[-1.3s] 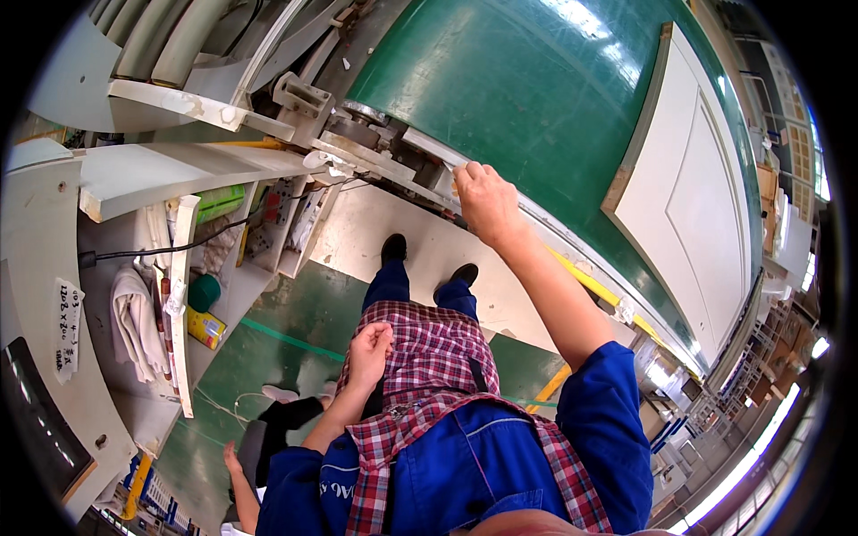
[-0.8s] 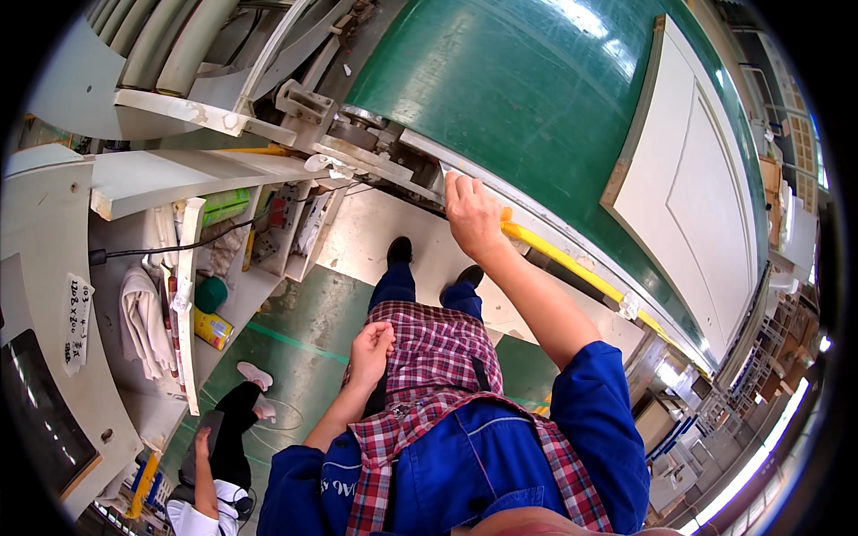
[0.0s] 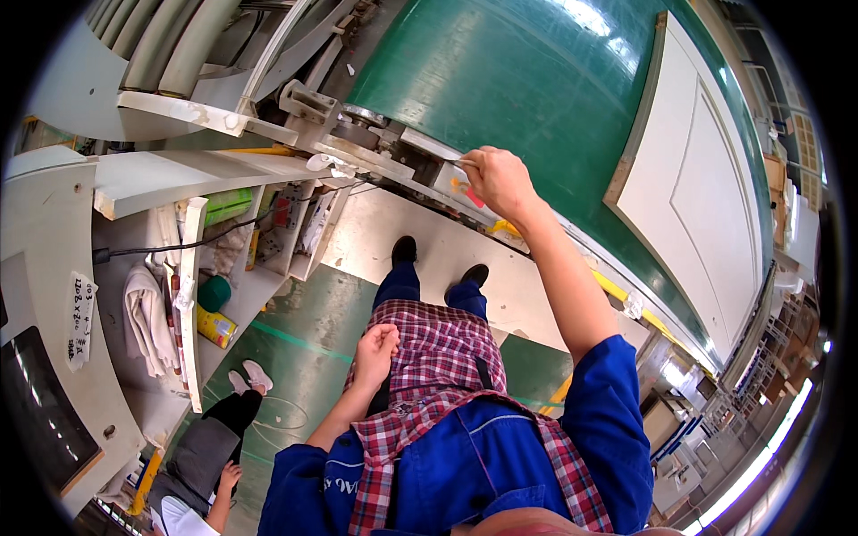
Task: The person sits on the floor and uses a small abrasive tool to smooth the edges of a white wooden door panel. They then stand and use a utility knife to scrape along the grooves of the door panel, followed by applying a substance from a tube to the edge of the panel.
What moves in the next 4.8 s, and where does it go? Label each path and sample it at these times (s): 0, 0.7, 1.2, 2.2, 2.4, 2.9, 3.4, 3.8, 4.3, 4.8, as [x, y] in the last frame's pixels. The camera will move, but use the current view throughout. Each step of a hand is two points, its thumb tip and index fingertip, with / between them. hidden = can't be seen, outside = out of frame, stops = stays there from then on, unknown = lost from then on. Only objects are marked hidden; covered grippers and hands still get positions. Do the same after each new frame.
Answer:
white-handled utility knife: [460, 162] [448, 172] [444, 170] [566, 335] [617, 372] [671, 387] [694, 362] [709, 346] [757, 293] [772, 240]
left hand: [394, 331]/[396, 328] [398, 327]/[400, 323] [397, 331]/[399, 326] [549, 338]/[554, 314] [616, 366]/[615, 362] [681, 371]/[675, 374] [744, 342]/[743, 339] [733, 317]/[735, 314] [739, 243]/[741, 234] [755, 200]/[751, 195]
right hand: [468, 170]/[465, 164] [461, 198]/[457, 173] [438, 197]/[451, 171] [556, 341]/[586, 331] [601, 384]/[631, 368] [671, 394]/[663, 396] [705, 351]/[699, 356] [710, 349]/[706, 349] [759, 302]/[757, 290] [771, 244]/[771, 234]

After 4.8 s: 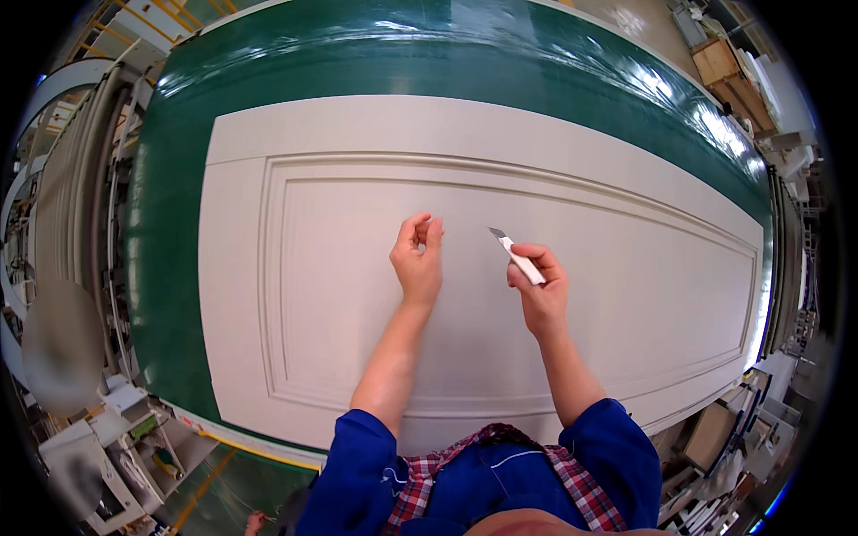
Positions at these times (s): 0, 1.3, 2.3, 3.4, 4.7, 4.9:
white-handled utility knife: [520, 259] [487, 189] [508, 184] [491, 176] [491, 195] [491, 195]
left hand: [439, 222]/[433, 219] [441, 198]/[423, 191] [486, 227]/[479, 241] [436, 188]/[434, 194] outside outside
right hand: [511, 274]/[514, 248] [471, 197]/[474, 186] [492, 191]/[497, 184] [487, 175]/[482, 165] [530, 534]/[535, 526] outside

